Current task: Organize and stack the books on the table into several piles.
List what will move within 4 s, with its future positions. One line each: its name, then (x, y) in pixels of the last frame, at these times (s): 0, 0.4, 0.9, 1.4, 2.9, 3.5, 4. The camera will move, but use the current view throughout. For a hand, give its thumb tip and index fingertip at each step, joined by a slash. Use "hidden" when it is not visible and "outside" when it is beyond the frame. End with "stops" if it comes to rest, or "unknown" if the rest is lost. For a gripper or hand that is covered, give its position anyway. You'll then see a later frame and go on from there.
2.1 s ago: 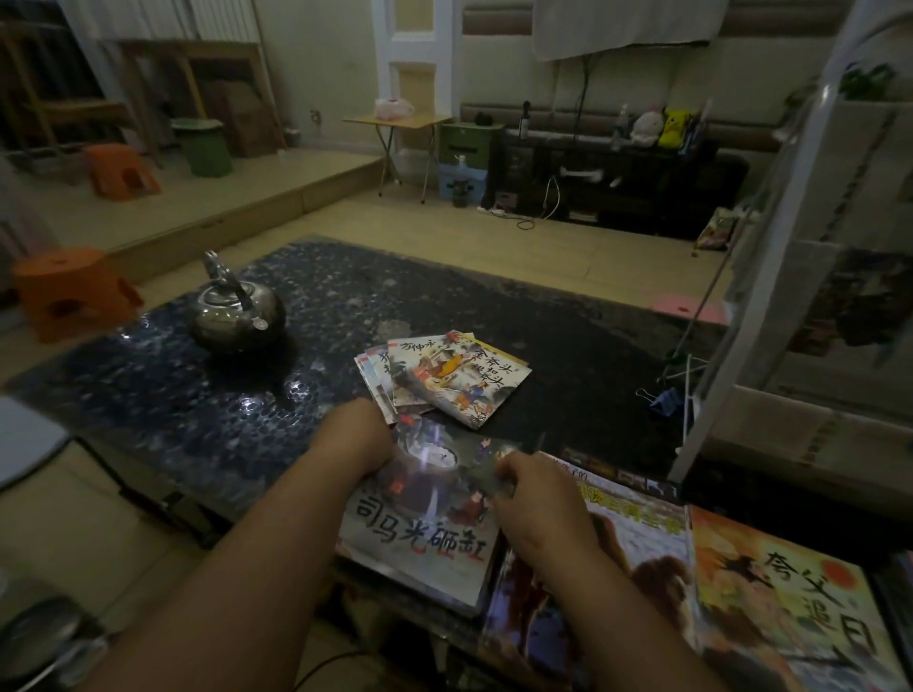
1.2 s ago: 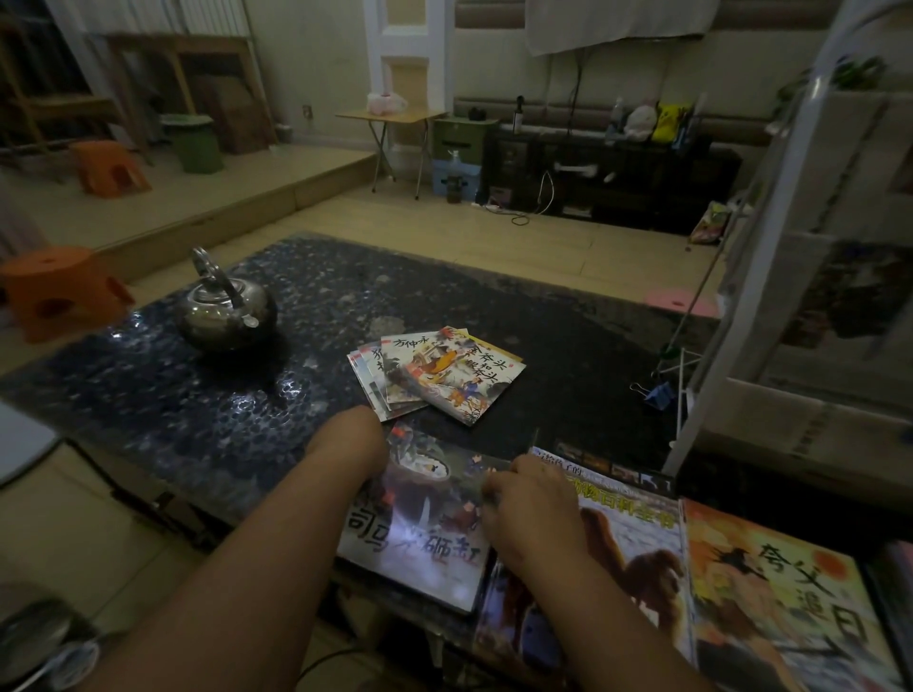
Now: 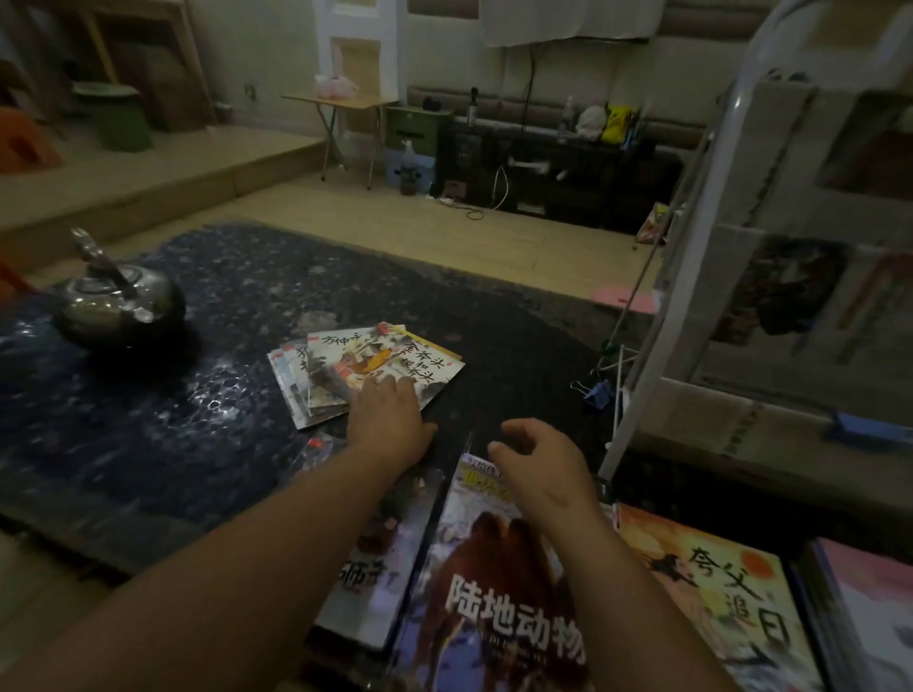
white and orange picture book 金斧头和银斧头: (397, 368) (399, 367) (422, 372) (494, 410) (346, 519) (343, 528) (348, 529)
left hand: (439, 421)/(405, 381) (411, 402)/(410, 394) (415, 403)/(424, 372) (408, 509)/(477, 431) (293, 462)/(285, 453) (282, 474)/(279, 463) (317, 452)/(308, 425)
right hand: (495, 436)/(505, 413) (493, 434)/(502, 416) (483, 417)/(512, 372) (527, 431)/(515, 397) (385, 512)/(400, 456) (387, 516)/(406, 476) (396, 502)/(415, 471)

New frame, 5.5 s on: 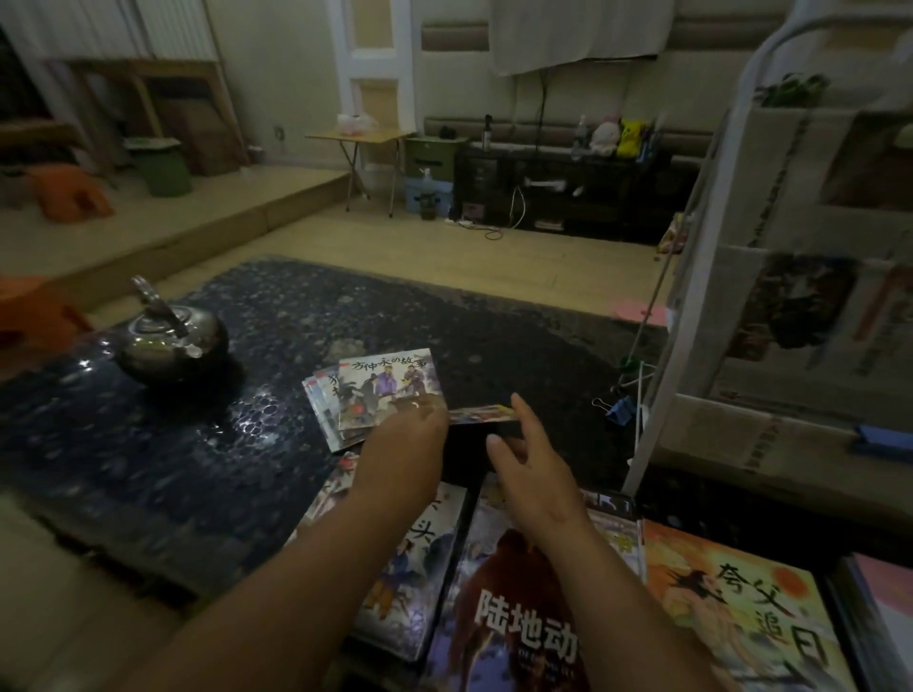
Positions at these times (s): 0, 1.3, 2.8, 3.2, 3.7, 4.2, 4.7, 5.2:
mountain landscape picture book 高山流水: (435, 417) (419, 472) (380, 547) (387, 568) stops
picture book with purple-robed figures 方仲永的故事: (389, 387) (389, 387) (389, 387) (389, 387) (390, 387) (394, 397) (430, 396) (499, 439)
left hand: (430, 434)/(443, 412) (380, 421)/(381, 404) (340, 477)/(322, 471) (421, 444)/(412, 422) (434, 417)/(417, 372) (415, 417)/(424, 399) (426, 426)/(444, 370) (463, 496)/(501, 456)
right hand: (491, 428)/(517, 385) (484, 477)/(471, 437) (427, 523)/(435, 510) (475, 476)/(482, 450) (518, 455)/(524, 430) (512, 455)/(520, 432) (521, 432)/(522, 407) (549, 444)/(549, 421)

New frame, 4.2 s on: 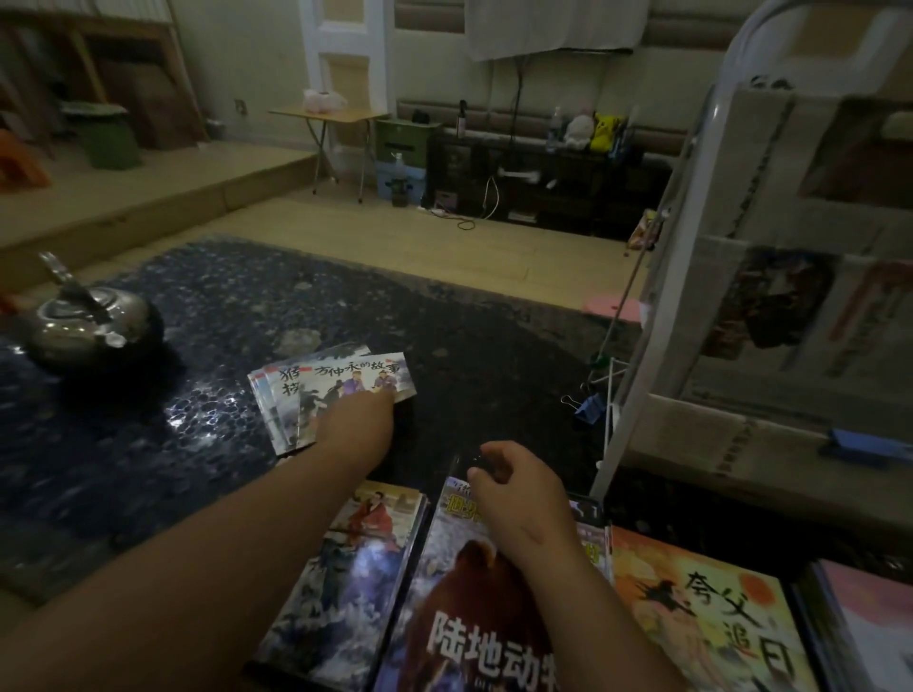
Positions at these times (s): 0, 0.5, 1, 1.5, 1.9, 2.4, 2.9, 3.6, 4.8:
picture book with purple-robed figures 方仲永的故事: (349, 394) (383, 395) (459, 451) (396, 474) (330, 519) (301, 562) (298, 574) (299, 577) (302, 581)
grey monkey picture book 猴子捞月: (300, 385) (300, 385) (300, 385) (300, 385) (300, 385) (300, 385) (300, 385) (300, 385) (330, 388)
left hand: (372, 416)/(383, 395) (380, 427)/(402, 365) (417, 508)/(460, 463) (319, 435)/(342, 406) (282, 460)/(287, 452) (262, 492)/(261, 480) (253, 497)/(255, 485) (258, 486)/(262, 491) (407, 411)/(380, 366)
right hand: (474, 460)/(484, 433) (484, 435)/(486, 407) (514, 448)/(514, 423) (478, 471)/(472, 432) (403, 502)/(407, 480) (371, 541)/(373, 514) (371, 554)/(377, 529) (366, 570)/(385, 559) (476, 465)/(497, 422)

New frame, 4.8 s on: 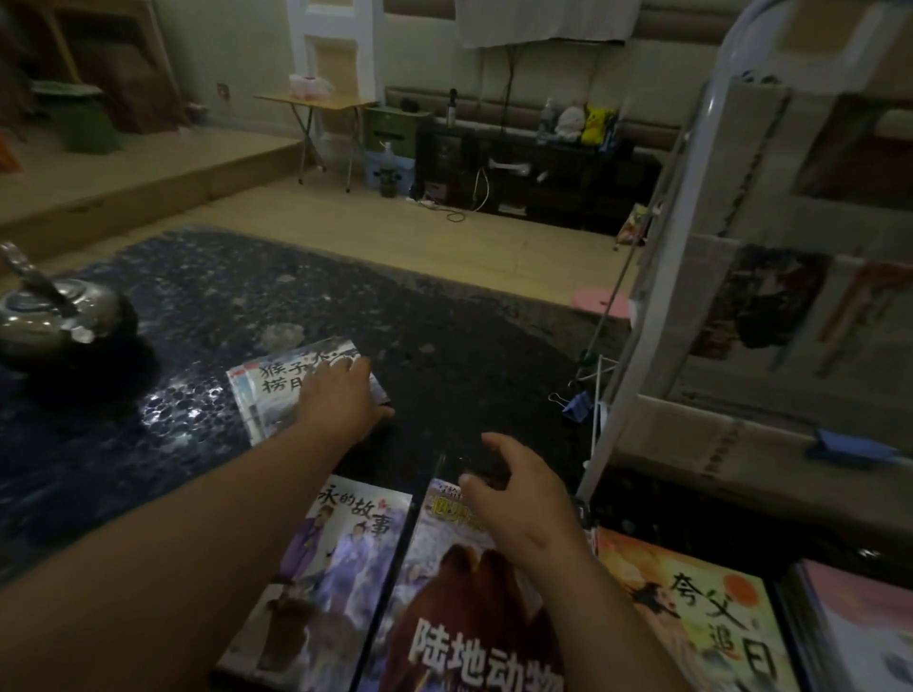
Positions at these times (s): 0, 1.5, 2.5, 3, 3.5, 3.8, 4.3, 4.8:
grey monkey picture book 猴子捞月: (311, 388) (414, 438) (358, 468) (295, 557) (291, 567) (294, 572) (297, 569) (321, 588)
left hand: (392, 409)/(364, 363) (439, 490)/(451, 465) (283, 433)/(296, 402) (227, 501)/(231, 488) (217, 517)/(224, 497) (217, 516)/(221, 501) (227, 504)/(225, 491) (355, 446)/(338, 404)
right hand: (462, 468)/(484, 422) (487, 441)/(479, 424) (423, 480)/(424, 458) (363, 543)/(371, 517) (354, 562)/(369, 550) (353, 558)/(363, 534) (348, 559)/(361, 543) (427, 483)/(431, 465)

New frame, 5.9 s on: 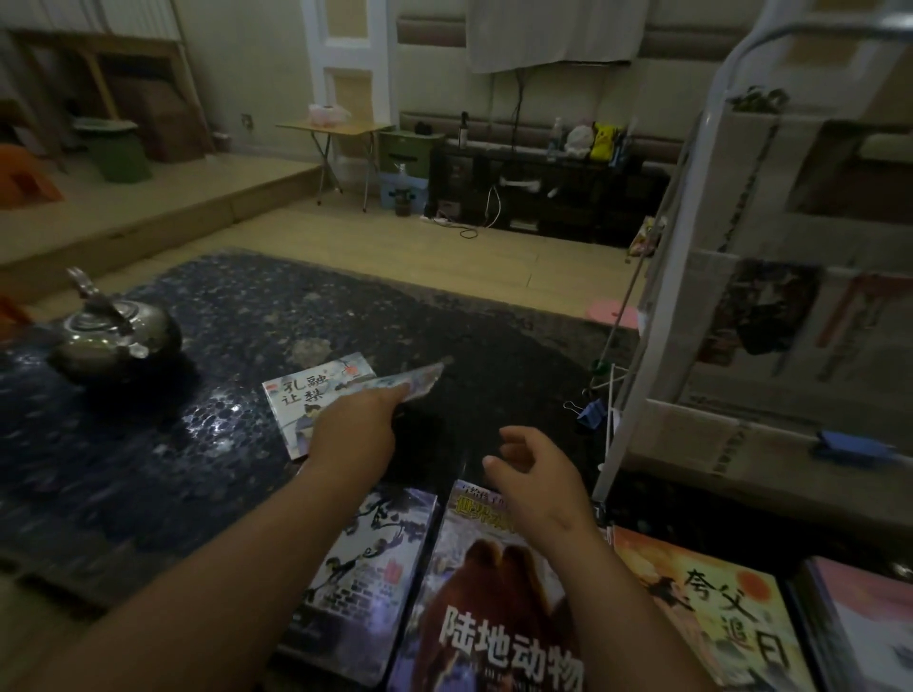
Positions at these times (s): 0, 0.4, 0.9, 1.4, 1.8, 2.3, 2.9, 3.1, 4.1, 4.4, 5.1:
light blue picture book 东郭先生和狼: (378, 395) (449, 435) (438, 446) (357, 492) (316, 548) (317, 571) (323, 568) (325, 569) (357, 581) stops
pale picture book with children 孔融让梨: (314, 395) (314, 395) (314, 395) (314, 395) (314, 395) (314, 395) (314, 395) (314, 395) (338, 400) (347, 403) (401, 386)
left hand: (376, 418)/(407, 378) (428, 451)/(449, 419) (393, 474)/(398, 402) (322, 432)/(335, 419) (289, 477)/(281, 463) (273, 492)/(268, 485) (272, 490)/(269, 486) (293, 487)/(280, 478) (380, 418)/(370, 408) (379, 423)/(381, 413) (387, 421)/(412, 370)
right hand: (487, 452)/(498, 425) (505, 416)/(500, 413) (512, 458)/(517, 435) (470, 488)/(460, 467) (409, 522)/(410, 518) (393, 547)/(392, 528) (390, 545)/(393, 535) (391, 541)/(395, 537) (492, 452)/(497, 431) (480, 455)/(485, 436) (505, 424)/(521, 402)

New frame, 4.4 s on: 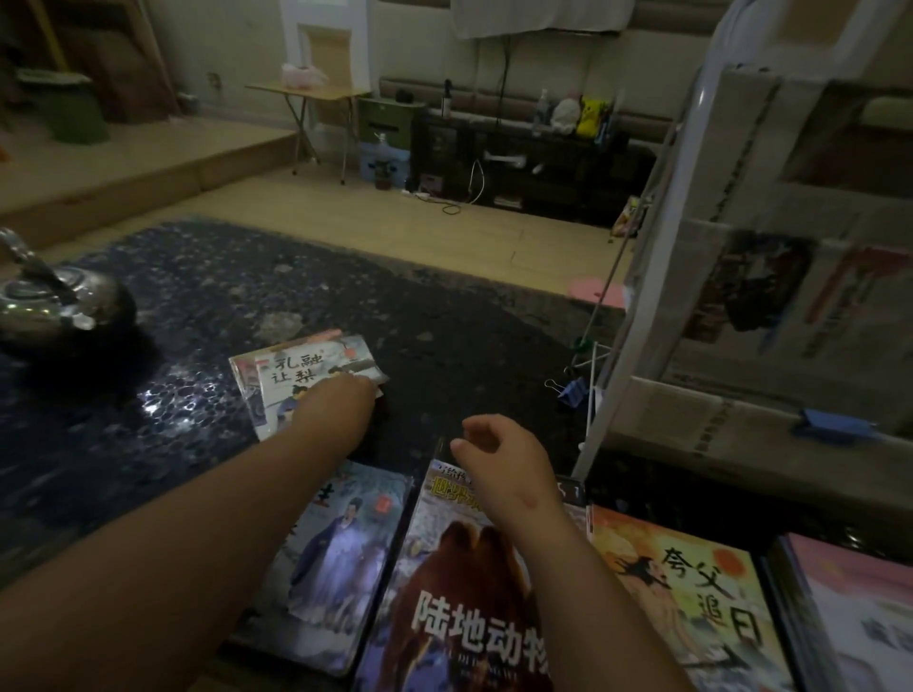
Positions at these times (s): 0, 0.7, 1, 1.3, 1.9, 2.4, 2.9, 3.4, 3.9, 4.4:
pale picture book with children 孔融让梨: (317, 380) (370, 361) (417, 416) (432, 450) (287, 546) (284, 557) (289, 552) (321, 562) stops
orange-brown picture book 黄香温席: (251, 380) (251, 380) (251, 380) (251, 380) (251, 380) (251, 380) (251, 380) (251, 380) (301, 378) (309, 379)
left hand: (352, 401)/(355, 391) (359, 399)/(386, 345) (386, 504)/(431, 421) (341, 445)/(375, 396) (253, 469)/(240, 465) (237, 484)/(220, 483) (249, 474)/(241, 462) (324, 426)/(317, 400) (375, 407)/(346, 364) (353, 398)/(354, 380)
right hand: (457, 434)/(463, 415) (484, 403)/(501, 380) (493, 412)/(500, 393) (501, 450)/(492, 413) (375, 511)/(370, 485) (351, 521)/(364, 505) (351, 514)/(365, 504) (430, 461)/(431, 448) (462, 439)/(470, 416) (464, 440)/(473, 416)

